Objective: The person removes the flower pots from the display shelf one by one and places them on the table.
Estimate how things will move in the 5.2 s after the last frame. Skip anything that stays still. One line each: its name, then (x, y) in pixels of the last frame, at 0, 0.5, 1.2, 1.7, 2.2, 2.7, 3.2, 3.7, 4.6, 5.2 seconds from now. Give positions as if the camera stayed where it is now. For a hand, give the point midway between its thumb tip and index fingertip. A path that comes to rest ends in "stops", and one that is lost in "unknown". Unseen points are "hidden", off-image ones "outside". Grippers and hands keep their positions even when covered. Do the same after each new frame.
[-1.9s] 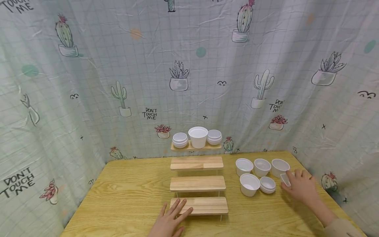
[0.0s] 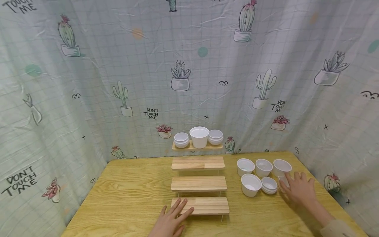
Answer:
right hand: (282, 178) (275, 174) (264, 170) (250, 166) (239, 157) (231, 148) (223, 142) (214, 138) (212, 136) (214, 138)

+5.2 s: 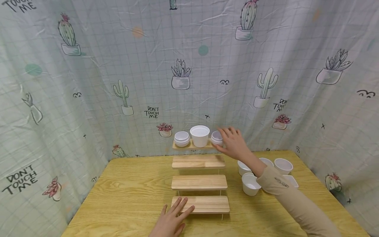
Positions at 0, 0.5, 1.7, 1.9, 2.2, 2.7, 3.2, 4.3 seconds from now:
small ribbed round white pot: (218, 138) (224, 143) (243, 173) (248, 178) (254, 185) (258, 197) (256, 204) (256, 207)
right hand: (215, 137) (221, 143) (240, 172) (245, 178) (250, 185) (254, 197) (253, 204) (252, 207)

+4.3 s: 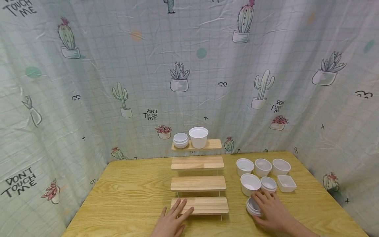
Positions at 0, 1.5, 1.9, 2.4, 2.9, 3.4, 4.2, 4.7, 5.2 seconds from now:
right hand: (251, 207) (246, 184) (243, 177) (233, 166) (219, 156) (208, 145) (194, 135) stops

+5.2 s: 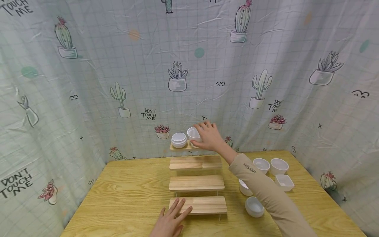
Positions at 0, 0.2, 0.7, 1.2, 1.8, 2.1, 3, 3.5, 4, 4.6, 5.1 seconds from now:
large round white pot: (196, 136) (196, 136) (199, 139) (205, 144) (218, 156) (224, 162) (254, 180) (267, 187) (277, 197) (278, 201) (276, 202)
right hand: (191, 134) (191, 134) (195, 137) (202, 144) (213, 155) (218, 161) (247, 181) (259, 187) (269, 196) (271, 199) (269, 201)

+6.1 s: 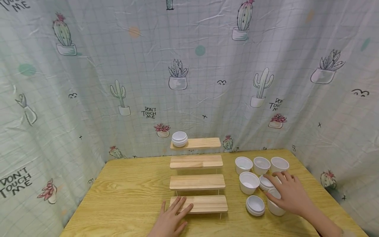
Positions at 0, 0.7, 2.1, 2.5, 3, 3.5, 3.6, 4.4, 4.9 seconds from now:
small ribbed round white pot: (179, 139) (179, 139) (179, 139) (179, 139) (179, 139) (179, 139) (180, 139) (198, 153) (227, 168)
right hand: (264, 186) (234, 170) (178, 139) (174, 137) (173, 138) (173, 138) (173, 138) (193, 154) (221, 168)

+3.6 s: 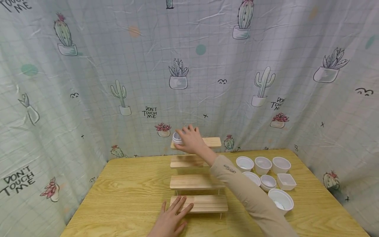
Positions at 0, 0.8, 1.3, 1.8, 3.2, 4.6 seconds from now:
small ribbed round white pot: (180, 138) (198, 153) (227, 168) (252, 180) (304, 193) (303, 203)
right hand: (174, 138) (193, 154) (221, 168) (246, 180) (298, 193) (296, 202)

